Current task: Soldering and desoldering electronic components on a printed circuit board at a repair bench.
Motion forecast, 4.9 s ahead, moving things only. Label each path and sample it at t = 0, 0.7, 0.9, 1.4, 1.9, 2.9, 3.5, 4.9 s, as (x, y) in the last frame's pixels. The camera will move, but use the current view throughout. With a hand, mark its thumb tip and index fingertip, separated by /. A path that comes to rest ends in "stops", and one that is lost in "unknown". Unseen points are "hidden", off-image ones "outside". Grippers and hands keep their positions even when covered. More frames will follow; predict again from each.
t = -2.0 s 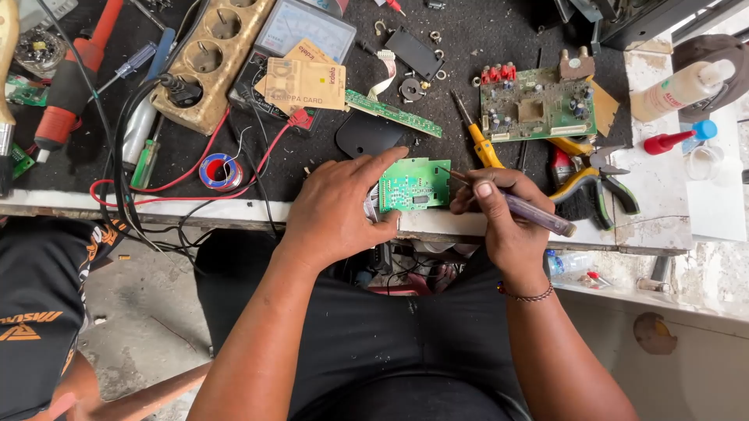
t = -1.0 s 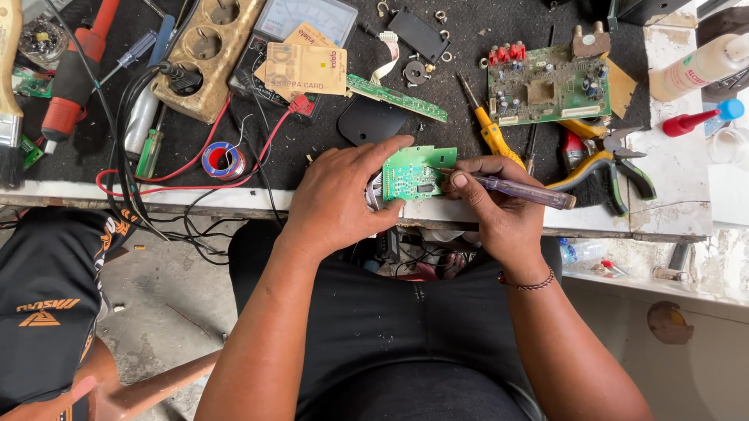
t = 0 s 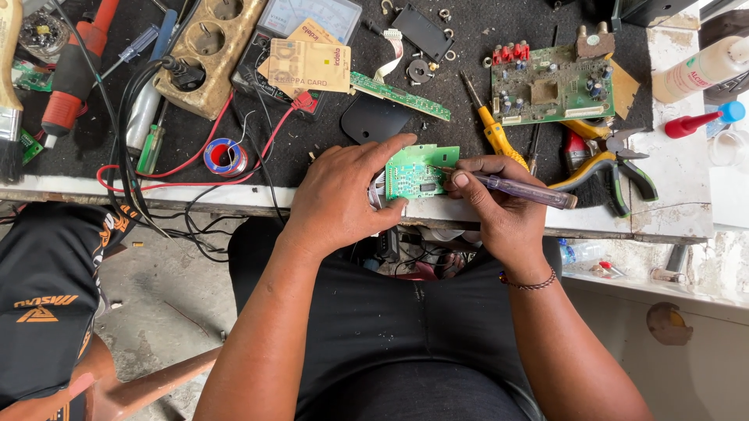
purple-handled screwdriver: (509, 187) (494, 192) (490, 190) (490, 186) (494, 182) (497, 178) (495, 177) (461, 178)
right hand: (458, 171)/(463, 163) (441, 179)/(448, 167) (436, 174)/(440, 167) (437, 173)/(443, 166) (442, 172)/(447, 165) (444, 170)/(448, 166) (449, 165)/(453, 162) (415, 159)/(445, 155)

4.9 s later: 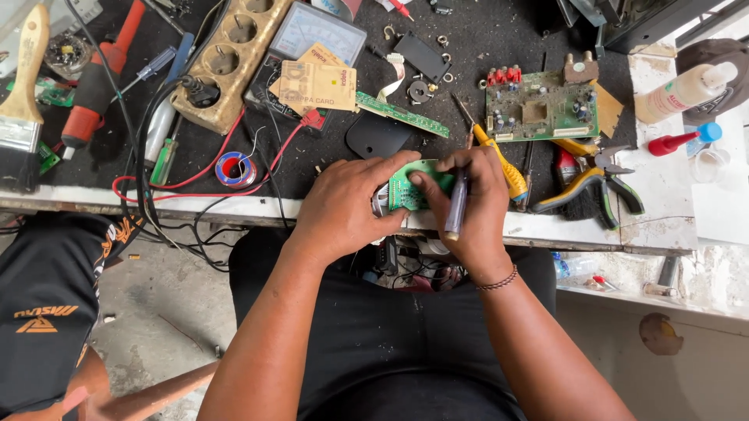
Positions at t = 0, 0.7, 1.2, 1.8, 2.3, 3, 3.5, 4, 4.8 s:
small green circuit board with ribbon cables: (419, 186) (421, 186) (421, 186) (422, 185) (424, 192) (439, 187) (512, 31) (501, 49) (501, 49)
purple-handled screwdriver: (460, 191) (523, 178) (490, 92) (473, 107) stops
large green circuit board with red jacks: (542, 106) (542, 106) (542, 106) (542, 106) (542, 106) (542, 106) (542, 106) (545, 100) (497, 120)
left hand: (404, 214)/(416, 146) (404, 216)/(414, 146) (403, 217)/(415, 145) (404, 217)/(415, 145) (388, 210)/(403, 156) (381, 188)/(392, 149) (377, 174)/(386, 150) (379, 175)/(388, 151) (384, 178)/(382, 127)
right hand: (417, 173)/(445, 169) (489, 149)/(489, 124) (480, 117)/(503, 121) (419, 208)/(437, 145) (417, 221)/(436, 152) (429, 224)/(458, 157) (490, 59)/(545, 9) (565, 83)/(592, 72) (547, 128)/(571, 86)

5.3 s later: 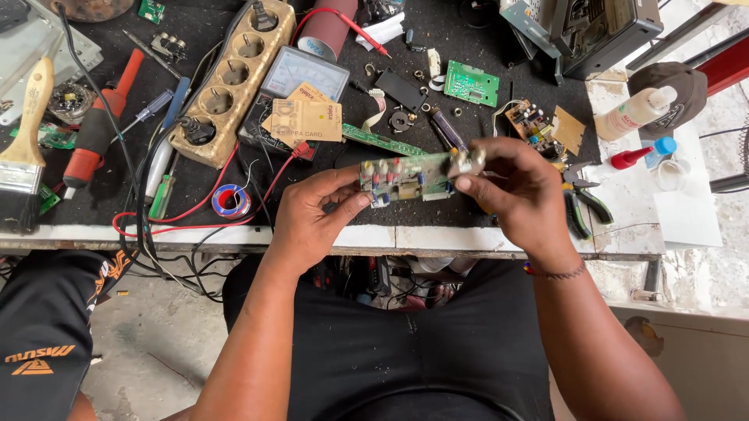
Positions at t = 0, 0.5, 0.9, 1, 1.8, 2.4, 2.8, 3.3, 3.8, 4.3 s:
large green circuit board with red jacks: (415, 178) (408, 185) (407, 184) (406, 184) (409, 190) (409, 190) (406, 189) (411, 188) (404, 190) (401, 195)
left hand: (366, 196)/(370, 167) (354, 197)/(358, 151) (355, 223)/(368, 158) (360, 226)/(370, 158) (366, 222)/(376, 159) (369, 225)/(375, 159) (370, 225)/(369, 155) (381, 227)/(371, 149) (384, 215)/(372, 159) (320, 170)/(322, 157)
right hand: (459, 183)/(473, 151) (452, 215)/(450, 217) (454, 216)/(445, 217) (456, 216)/(440, 220) (474, 193)/(481, 161) (468, 191)/(476, 166) (444, 209)/(455, 182) (437, 210)/(454, 182) (437, 209)/(445, 188) (436, 211)/(443, 193)

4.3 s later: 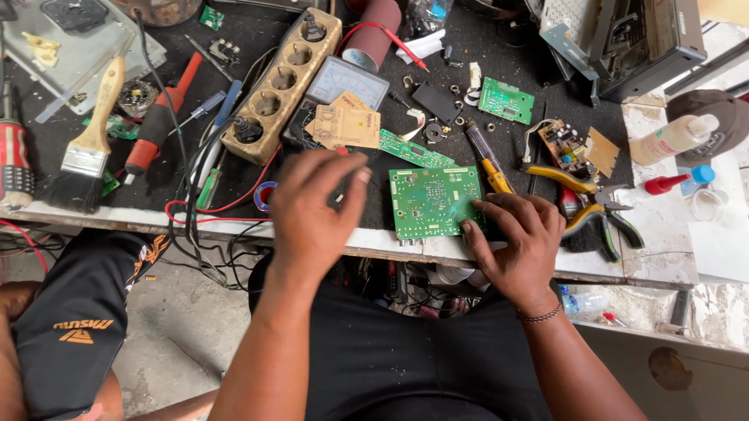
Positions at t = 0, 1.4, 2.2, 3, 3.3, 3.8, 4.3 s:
wooden-handled soldering iron: hidden hidden outside (460, 286) (455, 292) (509, 260) (556, 233)
left hand: (361, 174)/(365, 162) outside (8, 364)/(28, 341) (420, 380)/(418, 348) (266, 240)/(249, 231) (246, 229)/(238, 224) (250, 225)/(228, 210)
right hand: (466, 221)/(475, 204) (464, 218)/(473, 203) (463, 226)/(476, 213) (432, 354)/(440, 314) (414, 361)/(433, 318) (706, 328)/(679, 314) (565, 276)/(561, 248)

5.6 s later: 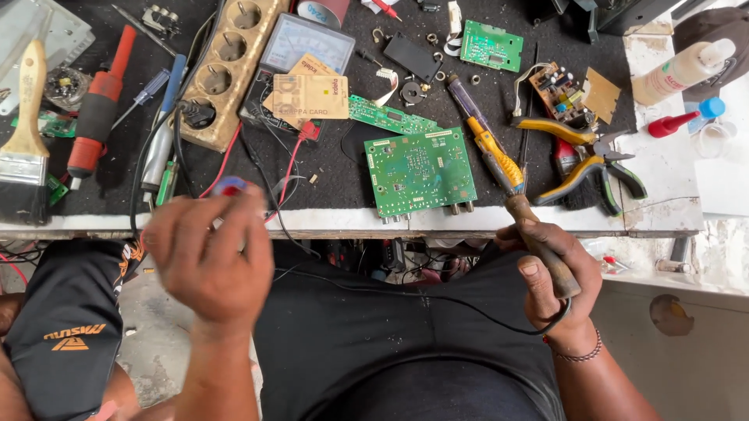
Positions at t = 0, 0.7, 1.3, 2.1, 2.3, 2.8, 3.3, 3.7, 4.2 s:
wooden-handled soldering iron: (525, 220) (478, 241) (473, 254) (488, 174) (494, 168) (498, 174) (505, 236) (483, 241) (473, 244)
blue and red solder wire spool: (232, 191) (388, 271) (388, 295) (331, 207) (334, 209) (342, 213) (349, 218) stops
left hand: (252, 193)/(259, 191) (407, 284)/(409, 279) (407, 296)/(413, 294) (347, 191)/(352, 182) (362, 193)/(369, 186) (362, 199)/(365, 197) (379, 202)/(381, 201) (377, 198)/(381, 197) (375, 197)/(381, 198)
right hand: (526, 262)/(527, 225) (460, 280)/(479, 277) (467, 295)/(471, 296) (454, 216)/(470, 196) (459, 208)/(477, 191) (469, 216)/(481, 189) (528, 264)/(520, 227) (498, 266)/(496, 231) (486, 272)/(486, 240)

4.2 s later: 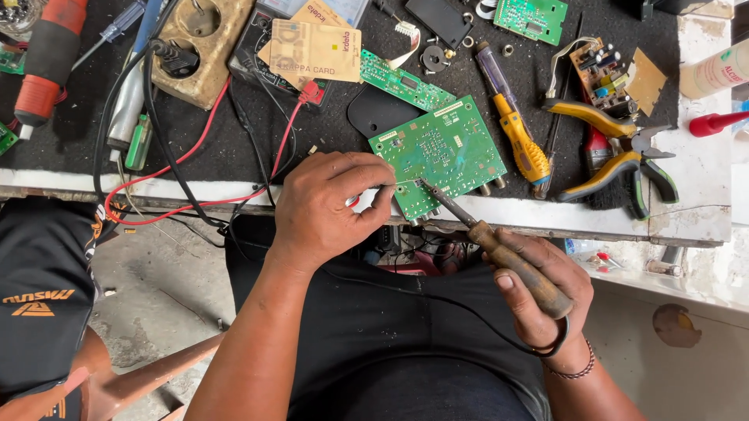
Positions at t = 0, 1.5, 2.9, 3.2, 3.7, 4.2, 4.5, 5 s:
wooden-handled soldering iron: (489, 241) (483, 245) (482, 246) (479, 248) (481, 249) (480, 251) (478, 253) (475, 257)
right hand: (501, 274)/(503, 237) (490, 284)/(496, 246) (487, 289)/(493, 249) (484, 290)/(491, 249) (487, 292)/(493, 251) (485, 293)/(491, 260) (484, 296)/(487, 264) (484, 295)/(474, 273)

